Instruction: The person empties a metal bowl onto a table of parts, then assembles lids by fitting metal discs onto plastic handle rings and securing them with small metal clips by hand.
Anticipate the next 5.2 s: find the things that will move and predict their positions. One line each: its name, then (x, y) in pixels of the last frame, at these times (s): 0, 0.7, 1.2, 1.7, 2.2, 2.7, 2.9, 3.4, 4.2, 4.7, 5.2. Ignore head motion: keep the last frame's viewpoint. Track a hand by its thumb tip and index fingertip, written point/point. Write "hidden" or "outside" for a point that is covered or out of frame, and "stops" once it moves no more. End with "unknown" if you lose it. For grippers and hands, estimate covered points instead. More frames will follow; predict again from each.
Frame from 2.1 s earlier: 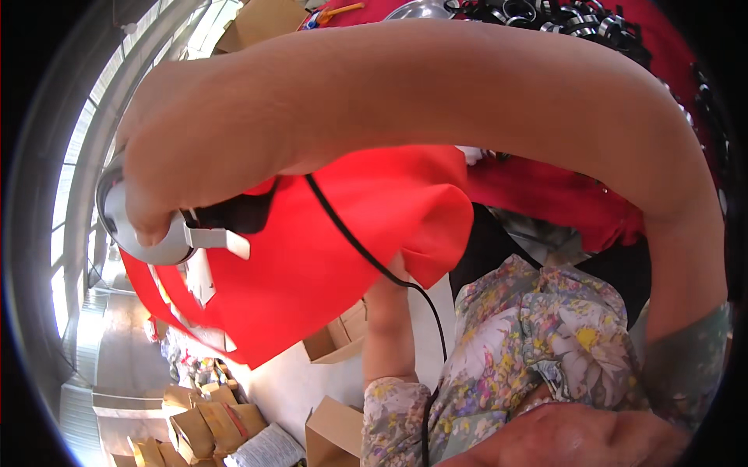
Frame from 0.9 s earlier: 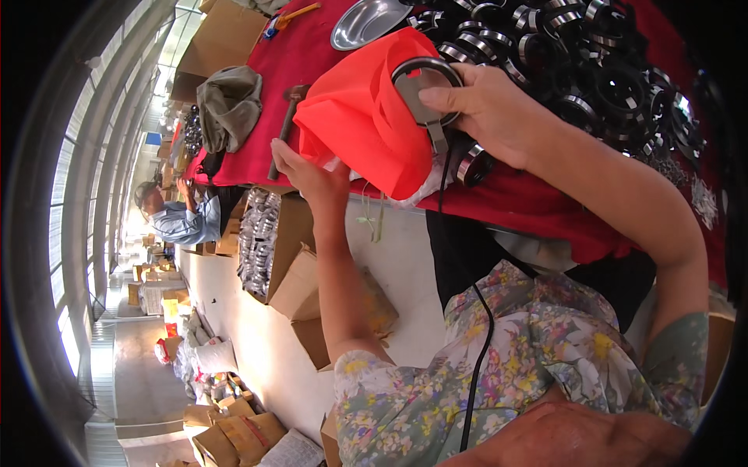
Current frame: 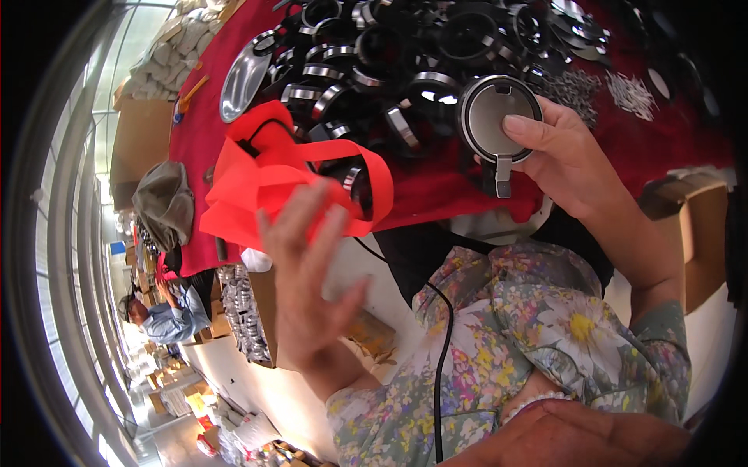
black handled lid with steel disc: (500, 118) (546, 157) (550, 191) (586, 124) (587, 116) (586, 118) (587, 129) (592, 159) (594, 164) (545, 203) (522, 176)
left hand: (355, 266)/(352, 217) (451, 244)/(420, 190) (551, 236)/(545, 183) (579, 157)/(584, 132) (588, 161)/(595, 126) (582, 168)/(588, 135) (577, 167)/(586, 139) (577, 172)/(586, 166) (583, 172)/(587, 172) (532, 210)/(537, 200) (509, 190)/(519, 177)
right hand: (516, 118)/(486, 108) (562, 167)/(528, 141) (551, 203)/(551, 164) (589, 184)/(597, 159) (603, 165)/(605, 151) (594, 180)/(595, 160) (593, 192)/(594, 172) (620, 160)/(612, 124) (620, 163)/(603, 131) (637, 164)/(636, 148) (610, 130)/(613, 121)

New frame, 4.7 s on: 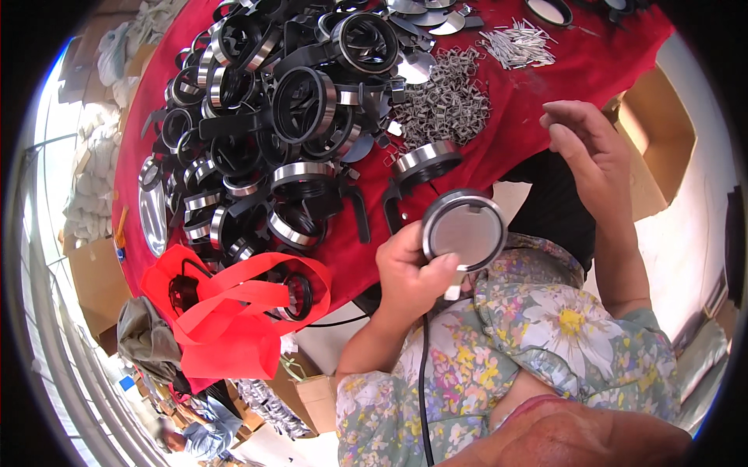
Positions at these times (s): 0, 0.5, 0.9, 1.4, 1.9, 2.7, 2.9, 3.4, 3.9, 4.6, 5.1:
black handled lid with steel disc: (464, 231) (428, 216) (447, 233) (400, 235) (446, 182) (449, 168) (449, 161) (472, 155) (483, 157) (490, 167) (476, 168)
black handle ring with steel band: (428, 166) (428, 166) (416, 186) (359, 206) (373, 202) stops
small metal hinge pin: hidden hidden hidden hidden hidden hidden (496, 47) (516, 120) (511, 179) (501, 191) hidden
left hand: (451, 251)/(455, 230) (419, 241)/(426, 215) (446, 259)/(437, 241) (395, 261)/(399, 221) (441, 206)/(448, 192) (439, 189)/(431, 155) (437, 188)/(441, 157) (470, 201)/(464, 138) (480, 189)/(476, 138) (492, 193)/(484, 144) (480, 215)/(469, 159)
right hand: (554, 129)/(547, 109) (508, 105)/(507, 92) (463, 192)/(460, 160) (394, 199)/(392, 183) (490, 33)/(487, 25) (507, 27)/(491, 28) (513, 44)/(492, 42) (530, 119)/(513, 106) (530, 176)/(524, 168) (524, 193)/(514, 177) (555, 86)/(552, 74)

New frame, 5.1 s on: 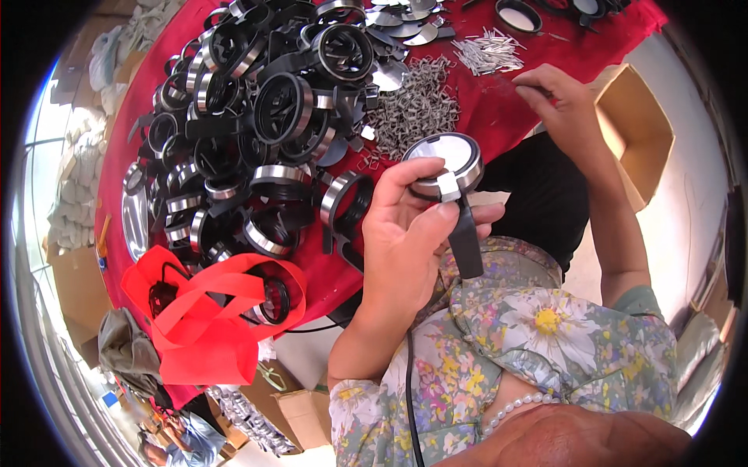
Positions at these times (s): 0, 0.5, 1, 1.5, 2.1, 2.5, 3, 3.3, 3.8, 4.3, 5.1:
black handled lid with steel disc: (444, 163) (441, 158) (443, 155) (442, 154) (432, 160) (436, 157) (444, 155) (445, 157) (444, 164) (448, 180) (394, 162)
small metal hinge pin: hidden hidden (498, 72) (466, 163) (475, 181) (482, 180) (462, 184) (463, 185) (473, 193) hidden hidden
left hand: (449, 207)/(437, 157) (446, 213)/(438, 159) (445, 197)/(436, 153) (444, 186)/(437, 148) (437, 195)/(433, 161) (434, 194)/(431, 160) (433, 190)/(430, 157) (438, 189)/(432, 160) (450, 195)/(447, 166) (436, 224)/(438, 181) (399, 203)/(384, 162)
right hand: (523, 89)/(520, 78) (494, 73)/(494, 67) (504, 77)/(504, 68) (497, 169)/(477, 158) (497, 179)/(475, 172) (491, 185)/(488, 169) (471, 191)/(474, 177) (476, 189)/(482, 178) (484, 202)/(488, 181) (478, 207)/(473, 154) (447, 31)/(454, 21)

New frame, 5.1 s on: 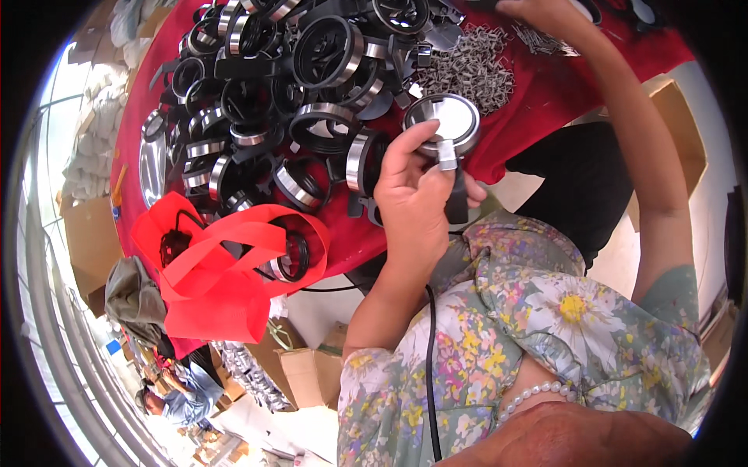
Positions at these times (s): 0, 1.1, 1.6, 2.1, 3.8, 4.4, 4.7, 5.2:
black handled lid with steel disc: (442, 125) (453, 122) (464, 131) (472, 129) (480, 129) (472, 151) (478, 168) (479, 176)
small black hand tool: hidden (509, 158) (524, 173) (534, 169) (542, 175) hidden hidden hidden
left hand: (442, 168)/(431, 123) (480, 176)/(454, 127) (504, 188)/(463, 143) (477, 162)/(453, 115) (495, 145)/(430, 102) (505, 180)/(427, 110) (498, 204)/(443, 122) (513, 203)/(463, 139)
right hand: (504, 5)/outside (519, 168)/(504, 150) (516, 202)/(520, 157) (507, 186)/(524, 144) (511, 183)/(519, 152) (519, 192)/(522, 168) (526, 204)/(521, 179) (525, 223)/(523, 187)

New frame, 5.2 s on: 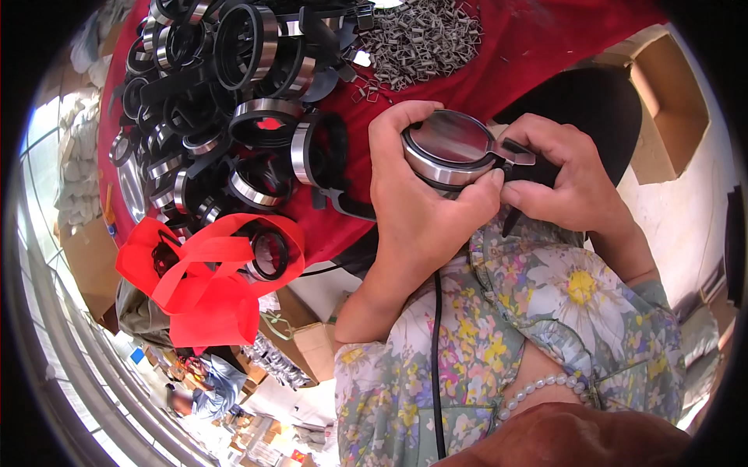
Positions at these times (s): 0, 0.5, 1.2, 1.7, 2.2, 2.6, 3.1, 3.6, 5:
black handled lid with steel disc: (450, 147) (464, 170) (501, 50) hidden hidden hidden hidden hidden hidden
black handle ring with steel band: (319, 149) (319, 149) (319, 149) (319, 149) (319, 149) (319, 149) (319, 149) (319, 149) (270, 161)
small black hand tool: hidden hidden hidden hidden hidden outside (593, 6) (549, 12) (595, 26)
left hand: (494, 176)/(425, 106) (501, 211)/(438, 118) (452, 187)/(372, 107) (411, 338)/(347, 187) unknown
right hand: (510, 198)/(506, 153) (516, 217)/(514, 174) (570, 92)/(563, 64) unknown

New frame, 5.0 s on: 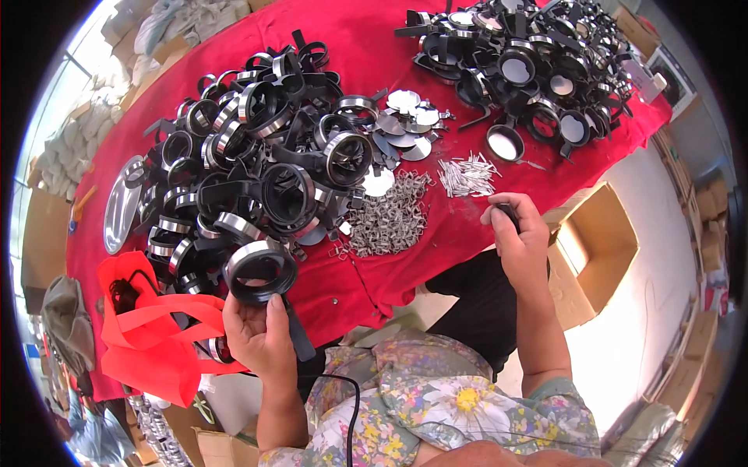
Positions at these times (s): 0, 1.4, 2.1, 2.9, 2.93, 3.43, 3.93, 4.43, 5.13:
black handle ring with steel band: (261, 272) (335, 263) (380, 251) (394, 257) (396, 256) (390, 240) (396, 254) (411, 275) (402, 279)
steel disc with tab: hidden (447, 196) (443, 208) (385, 232) (388, 231) (402, 235) (402, 252) (411, 275) (402, 278)
small black hand tool: (506, 216) (480, 176) (493, 238) (431, 292) (435, 291) (448, 308) (439, 306) (453, 262) hidden
left hand: (275, 298)/(246, 281) (327, 293)/(300, 275) (365, 282)/(364, 263) (394, 299)/(368, 249) (396, 302)/(375, 251) (414, 298)/(391, 252) (399, 282)/(389, 263) (403, 294)/(401, 283) (390, 284)/(392, 285)
right hand: (493, 210)/(488, 198) (466, 182)/(463, 181) (482, 231)/(480, 218) (411, 277)/(413, 268) (412, 276)/(415, 267) (419, 284)/(425, 277) (412, 316)/(406, 307) (422, 274)/(413, 243) (450, 226)/(451, 200)

